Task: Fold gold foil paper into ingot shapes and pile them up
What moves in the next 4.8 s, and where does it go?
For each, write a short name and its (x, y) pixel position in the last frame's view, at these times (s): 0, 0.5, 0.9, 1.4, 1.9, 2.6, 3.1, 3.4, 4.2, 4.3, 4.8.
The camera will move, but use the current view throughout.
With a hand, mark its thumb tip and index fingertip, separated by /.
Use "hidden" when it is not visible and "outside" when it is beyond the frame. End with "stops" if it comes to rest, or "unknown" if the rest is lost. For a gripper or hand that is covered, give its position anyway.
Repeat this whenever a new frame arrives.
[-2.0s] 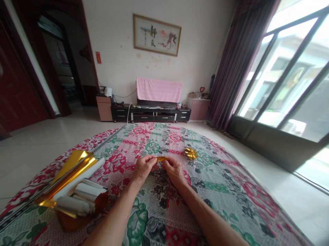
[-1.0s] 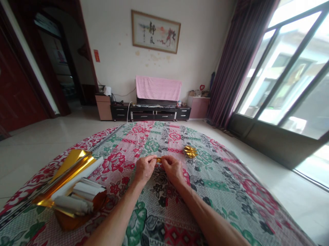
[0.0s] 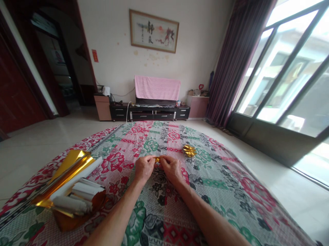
right hand: (162, 158)/(158, 158) (163, 158)/(159, 158) (163, 157)/(158, 157) (162, 158)/(158, 159) (162, 158)/(158, 160) (162, 159)/(158, 160) (162, 159)/(157, 160) (162, 159)/(157, 162) (164, 158)/(158, 160) (164, 158)/(158, 160) (167, 155)/(163, 154)

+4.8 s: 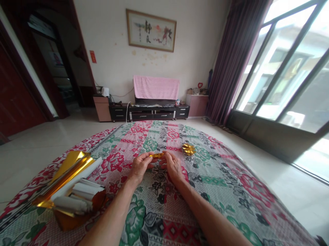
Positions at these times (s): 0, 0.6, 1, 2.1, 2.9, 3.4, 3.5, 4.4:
gold foil paper ingot: (157, 156) (157, 157) (159, 158) (192, 154) stops
left hand: (153, 157)/(154, 153) (153, 157)/(155, 153) (156, 160)/(154, 151) (186, 154)/(186, 154) (186, 156)/(186, 158) (183, 156)/(184, 156) (182, 156)/(184, 155) (164, 163)/(167, 163)
right hand: (166, 154)/(162, 153) (163, 159)/(162, 153) (166, 159)/(163, 154) (197, 157)/(197, 151) (198, 158)/(198, 153) (198, 157)/(196, 154) (198, 156)/(195, 153) (177, 164)/(174, 164)

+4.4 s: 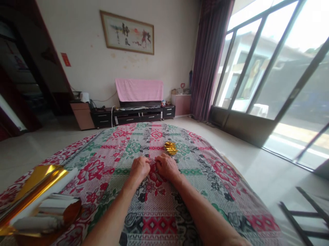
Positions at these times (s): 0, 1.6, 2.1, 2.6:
small gold foil sheet: (72, 211) (90, 199) (94, 199) (117, 169)
left hand: (146, 163)/(149, 162) (79, 182)/(84, 183) unknown
right hand: (158, 162)/(156, 163) (95, 190)/(92, 194) (100, 188)/(89, 189) (124, 164)/(120, 163)

